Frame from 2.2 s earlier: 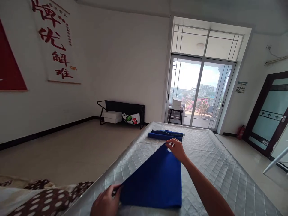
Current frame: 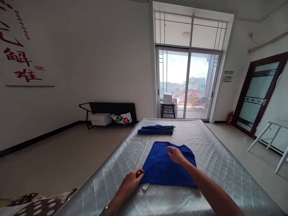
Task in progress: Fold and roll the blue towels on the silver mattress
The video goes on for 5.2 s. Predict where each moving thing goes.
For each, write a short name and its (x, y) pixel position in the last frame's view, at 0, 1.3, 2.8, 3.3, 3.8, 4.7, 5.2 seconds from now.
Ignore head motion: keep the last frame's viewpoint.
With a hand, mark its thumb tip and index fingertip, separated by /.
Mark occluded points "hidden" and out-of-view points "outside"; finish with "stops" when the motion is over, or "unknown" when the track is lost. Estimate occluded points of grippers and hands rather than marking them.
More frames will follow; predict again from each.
left hand: (145, 172)/(145, 173) (150, 147)/(149, 146) (156, 149)/(153, 144) (170, 152)/(170, 146) (158, 151)/(157, 146) (154, 149)/(150, 145) (184, 160)/(184, 151)
right hand: (169, 151)/(165, 148) (188, 144)/(186, 142) (181, 147)/(181, 143) (181, 149)/(183, 144) (181, 149)/(183, 144) (181, 152)/(184, 147) (181, 153)/(183, 147)

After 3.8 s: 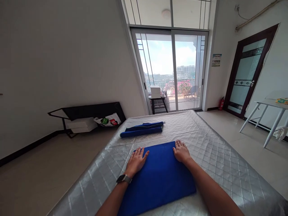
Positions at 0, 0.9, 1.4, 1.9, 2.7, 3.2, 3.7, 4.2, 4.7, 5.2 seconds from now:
left hand: (148, 154)/(146, 148) (142, 153)/(137, 148) (177, 159)/(177, 148) (142, 165)/(137, 157) (154, 161)/(151, 152) (173, 168)/(172, 158) (142, 184)/(140, 171) (170, 174)/(167, 161) (156, 165)/(155, 156) (145, 167)/(141, 158)
right hand: (173, 147)/(175, 140) (173, 151)/(176, 143) (174, 152)/(176, 144) (174, 150)/(176, 143) (178, 164)/(179, 153) (179, 164)/(179, 153) (178, 166)/(181, 155) (180, 173)/(181, 160) (180, 174)/(181, 161) (173, 151)/(175, 144)

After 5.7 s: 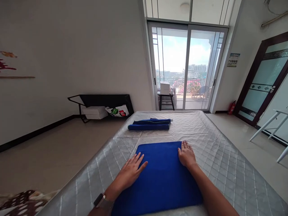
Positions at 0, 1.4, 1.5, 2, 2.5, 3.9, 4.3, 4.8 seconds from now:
left hand: (145, 163)/(145, 155) (148, 151)/(145, 144) (148, 150)/(145, 144) (155, 150)/(156, 144) (171, 157)/(169, 148) (177, 153)/(176, 145) (158, 148)/(155, 142) (149, 147)/(143, 142)
right hand: (179, 147)/(182, 141) (180, 148)/(184, 141) (181, 150)/(183, 142) (178, 153)/(181, 145) (178, 154)/(181, 145) (179, 147)/(181, 140) stops

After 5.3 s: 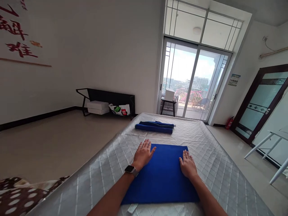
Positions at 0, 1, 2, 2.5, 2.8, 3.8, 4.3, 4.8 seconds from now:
left hand: (156, 148)/(153, 142) (150, 162)/(146, 153) (180, 173)/(177, 162) unknown
right hand: (180, 157)/(183, 150) (182, 158)/(184, 151) (183, 169)/(184, 160) (184, 170)/(185, 161) (182, 180)/(185, 168) (182, 181)/(185, 169) (180, 158)/(184, 151) (180, 159)/(183, 152)

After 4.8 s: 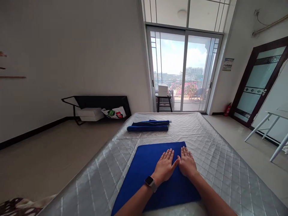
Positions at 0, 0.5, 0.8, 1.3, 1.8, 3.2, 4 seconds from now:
left hand: (176, 159)/(173, 150) (147, 156)/(140, 149) (146, 157)/(141, 150) (155, 156)/(150, 148) (169, 151)/(168, 145) (161, 151)/(160, 146) (142, 162)/(140, 153)
right hand: (178, 155)/(181, 147) (178, 154)/(182, 147) (177, 147)/(180, 141) (176, 147)/(180, 141) (177, 147)/(179, 141) (177, 153)/(180, 146) unknown

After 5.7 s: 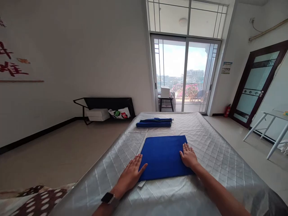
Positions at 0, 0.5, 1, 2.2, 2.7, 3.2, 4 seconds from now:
blue square towel: (166, 155) (166, 155) (166, 155) (165, 155) (173, 158) (193, 157) (187, 119)
left hand: (144, 167)/(143, 157) (161, 163)/(158, 153) (161, 168)/(161, 158) unknown
right hand: (180, 151)/(183, 144) (182, 162)/(185, 153) (182, 162)/(185, 153) (196, 166)/(191, 168) (213, 164)/(206, 158) (235, 138)/(228, 131) (204, 121)/(202, 121)

